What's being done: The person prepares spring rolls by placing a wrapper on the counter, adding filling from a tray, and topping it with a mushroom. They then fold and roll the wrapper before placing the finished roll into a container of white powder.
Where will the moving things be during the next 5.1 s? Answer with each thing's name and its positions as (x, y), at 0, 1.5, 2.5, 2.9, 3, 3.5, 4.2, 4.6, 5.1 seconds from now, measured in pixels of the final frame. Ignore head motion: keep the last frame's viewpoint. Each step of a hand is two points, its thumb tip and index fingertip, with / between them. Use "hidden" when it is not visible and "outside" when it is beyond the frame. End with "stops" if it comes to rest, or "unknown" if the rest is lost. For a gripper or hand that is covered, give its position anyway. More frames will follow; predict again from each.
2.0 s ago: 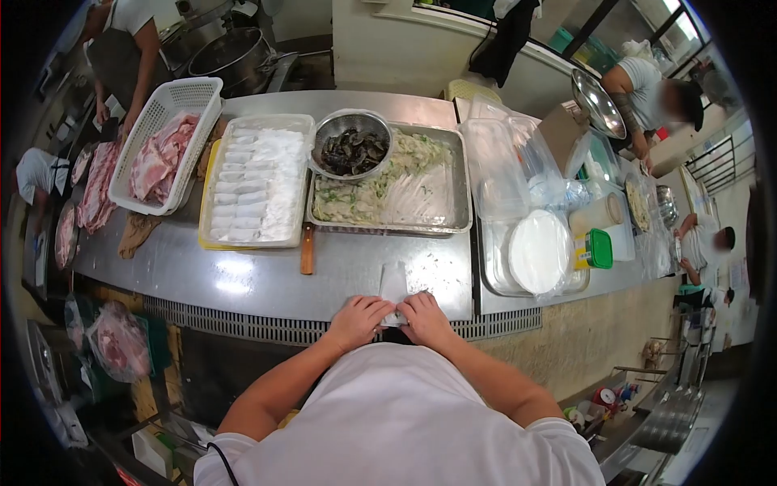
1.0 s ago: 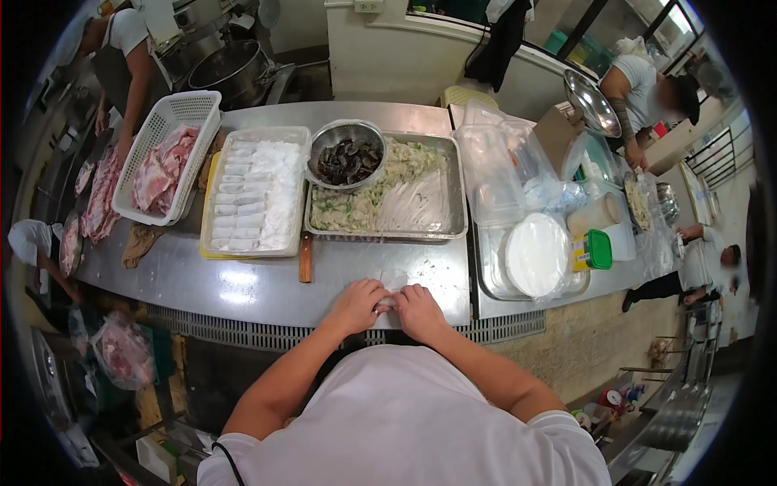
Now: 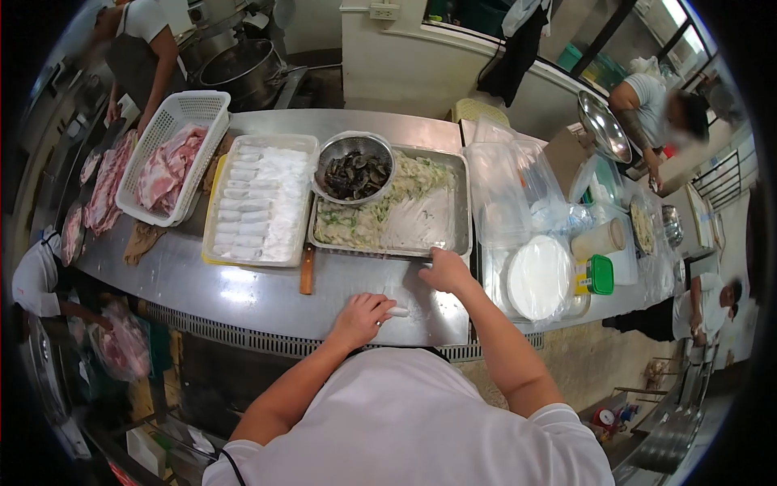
white spring roll: (393, 311) (391, 299) (348, 262) (266, 166) (262, 165) (266, 155) hidden hidden hidden
left hand: (388, 317)/(394, 303) (390, 305)/(395, 292) (354, 309)/(346, 291) (354, 309)/(347, 293) (353, 309)/(346, 293) (354, 310)/(348, 294) (368, 318)/(369, 300) (413, 327)/(417, 309) (438, 339)/(442, 320)
right hand: (421, 273)/(433, 253) (399, 311)/(397, 297) (348, 273)/(348, 255) (270, 174)/(268, 163) (267, 172)/(264, 162) (270, 178)/(274, 169) (404, 337)/(408, 329) (507, 315)/(514, 304) (521, 310)/(526, 312)

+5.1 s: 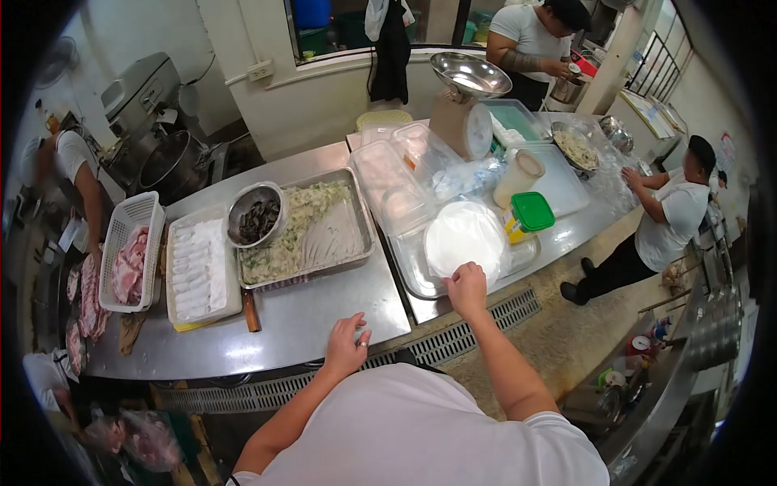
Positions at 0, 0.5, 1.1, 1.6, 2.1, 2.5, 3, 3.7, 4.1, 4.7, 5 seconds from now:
white spring roll wrapper: (465, 244) (462, 251) (459, 257) (393, 286) (325, 321) (311, 311) (308, 309) (306, 301) stops
left hand: (367, 334)/(363, 315) (421, 314)/(431, 290) (418, 305)/(423, 284) (321, 393)/(314, 378) (306, 349)/(310, 329) (301, 343)/(301, 338) (301, 337)/(295, 334) (308, 338)/(308, 329) (300, 328)/(296, 320) stops
right hand: (449, 280)/(454, 279) (445, 281)/(445, 278) (450, 290)/(450, 286) (397, 321)/(391, 314) (340, 338)/(334, 332) (337, 340)/(329, 332) (341, 331)/(347, 328) (352, 325)/(353, 306) (312, 242)/(311, 225) (323, 225)/(318, 222) (325, 227)/(323, 223)

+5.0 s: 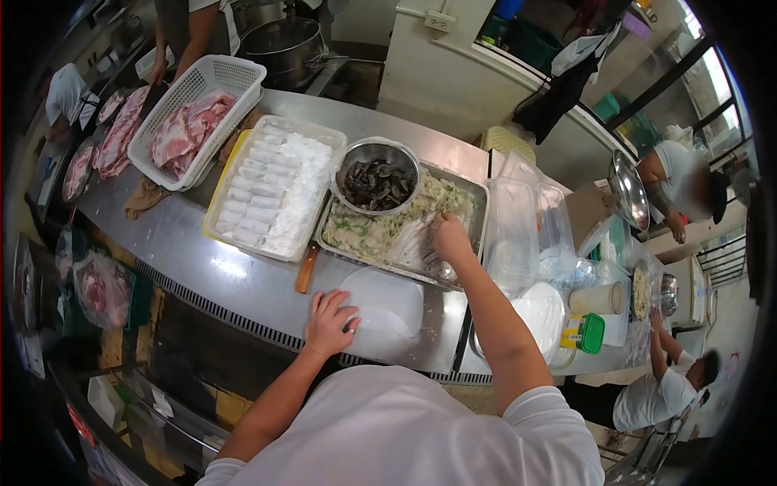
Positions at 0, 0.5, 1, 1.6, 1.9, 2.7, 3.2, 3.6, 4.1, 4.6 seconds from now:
dollop of vegetable and meat filling: hidden (395, 249) (394, 250) (368, 316) (369, 317) stops
right hand: (435, 232)/(433, 225) (396, 250)/(392, 245) (399, 256)/(394, 256) (367, 319)/(364, 316) (372, 323)/(371, 318) (382, 328)/(379, 315) (374, 323)/(376, 320) (391, 325)/(391, 318) (388, 327)/(388, 316) (403, 317)/(404, 316)

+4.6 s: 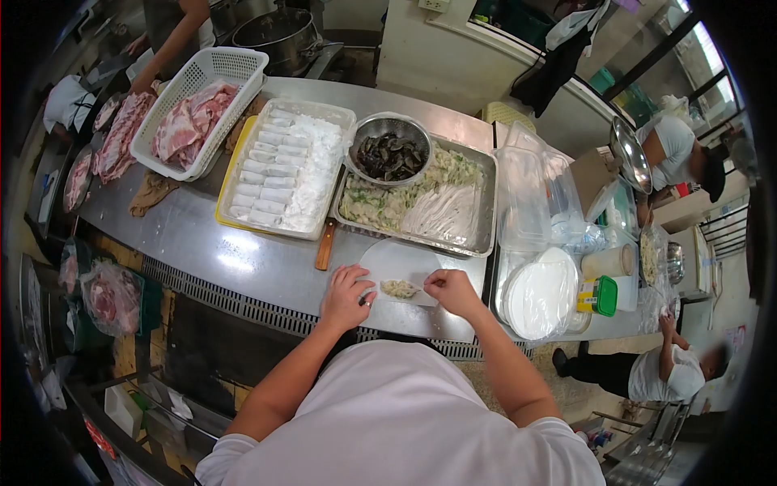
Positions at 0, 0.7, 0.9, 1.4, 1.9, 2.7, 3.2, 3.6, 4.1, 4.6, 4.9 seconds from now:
dark mushroom slice: hidden hidden hidden hidden (402, 142) (398, 287) (400, 290) (399, 288) (399, 288) (404, 297) (402, 298)
left hand: (372, 295)/(370, 287) (371, 294)/(370, 286) (371, 294)/(371, 287) (370, 293)/(370, 287) (372, 294)/(371, 287) (371, 295)/(370, 287) (372, 295)/(371, 287) (366, 273)/(360, 260) (367, 274)/(358, 273) (375, 307)/(369, 306) (391, 299)/(386, 296)
right hand: (426, 286)/(426, 285) (438, 181)/(441, 178) (407, 162)/(400, 156) (405, 163)/(396, 163) (403, 147)/(403, 139) (403, 292)/(403, 288) (404, 298)/(405, 285) (434, 285)/(443, 274) (425, 292)/(428, 294) (422, 306)/(427, 307) (411, 307)/(417, 306)

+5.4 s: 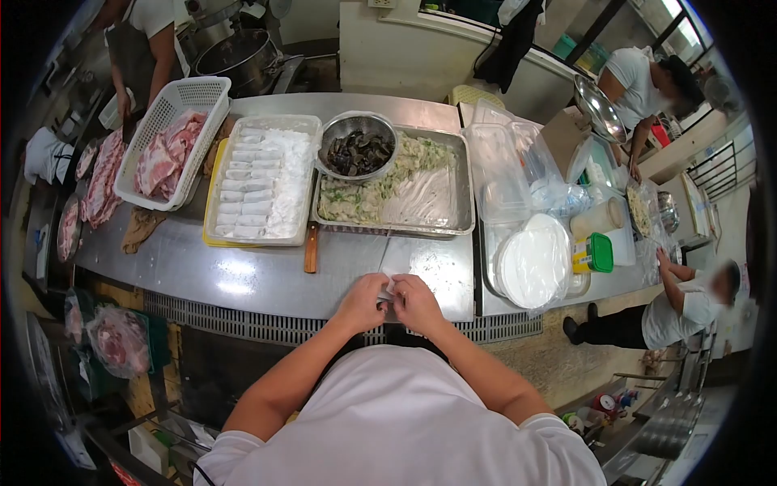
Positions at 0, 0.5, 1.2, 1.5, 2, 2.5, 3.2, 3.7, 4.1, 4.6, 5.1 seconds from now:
white spring roll wrapper: (398, 273) (394, 287) (394, 289) (394, 294) (393, 289) (397, 285) (394, 289) (396, 287) (396, 288) (391, 273) (388, 269)
left hand: (384, 304)/(387, 283) (378, 319)/(388, 282) (389, 305)/(390, 300) (391, 293)/(387, 292) (385, 292)/(389, 282) (390, 296)/(394, 280) (390, 298)/(393, 280) (389, 297)/(393, 282) (389, 296)/(393, 280) (390, 277)/(392, 266) (366, 284)/(360, 267)
right hand: (397, 298)/(398, 292) (401, 309)/(399, 280) (401, 310)/(399, 299) (400, 308)/(399, 294) (402, 298)/(402, 288) (415, 266)/(427, 243) (399, 242)/(387, 226) (416, 278)/(389, 266) (411, 299)/(402, 279) (401, 280)/(399, 267) (396, 280)/(392, 255)

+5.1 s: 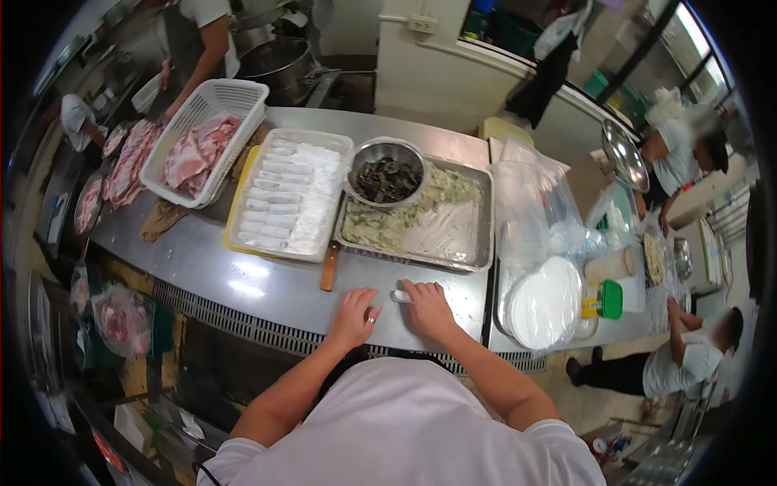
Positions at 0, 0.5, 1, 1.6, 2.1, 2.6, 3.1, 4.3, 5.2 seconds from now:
white spring roll wrapper: (402, 296) (340, 231) (300, 158) hidden hidden hidden hidden hidden hidden
white spring roll wrapper: hidden hidden hidden hidden (542, 312) (549, 314) (556, 315) (401, 303) (394, 293)
left hand: (380, 308)/(375, 291) (374, 316)/(370, 298) (374, 315)/(368, 298) (375, 319)/(370, 300) (389, 324)/(390, 308) (457, 348)/(464, 333) (478, 355)/(484, 340) (371, 332)/(376, 325) (373, 319)/(375, 309)
right hand: (409, 308)/(408, 283) (342, 239)/(340, 225) (305, 161)/(302, 153) (320, 205)/(324, 191) (420, 340)/(423, 333) (522, 345)/(525, 339) (529, 346)/(532, 341) (415, 336)/(418, 333) (423, 340)/(433, 319)

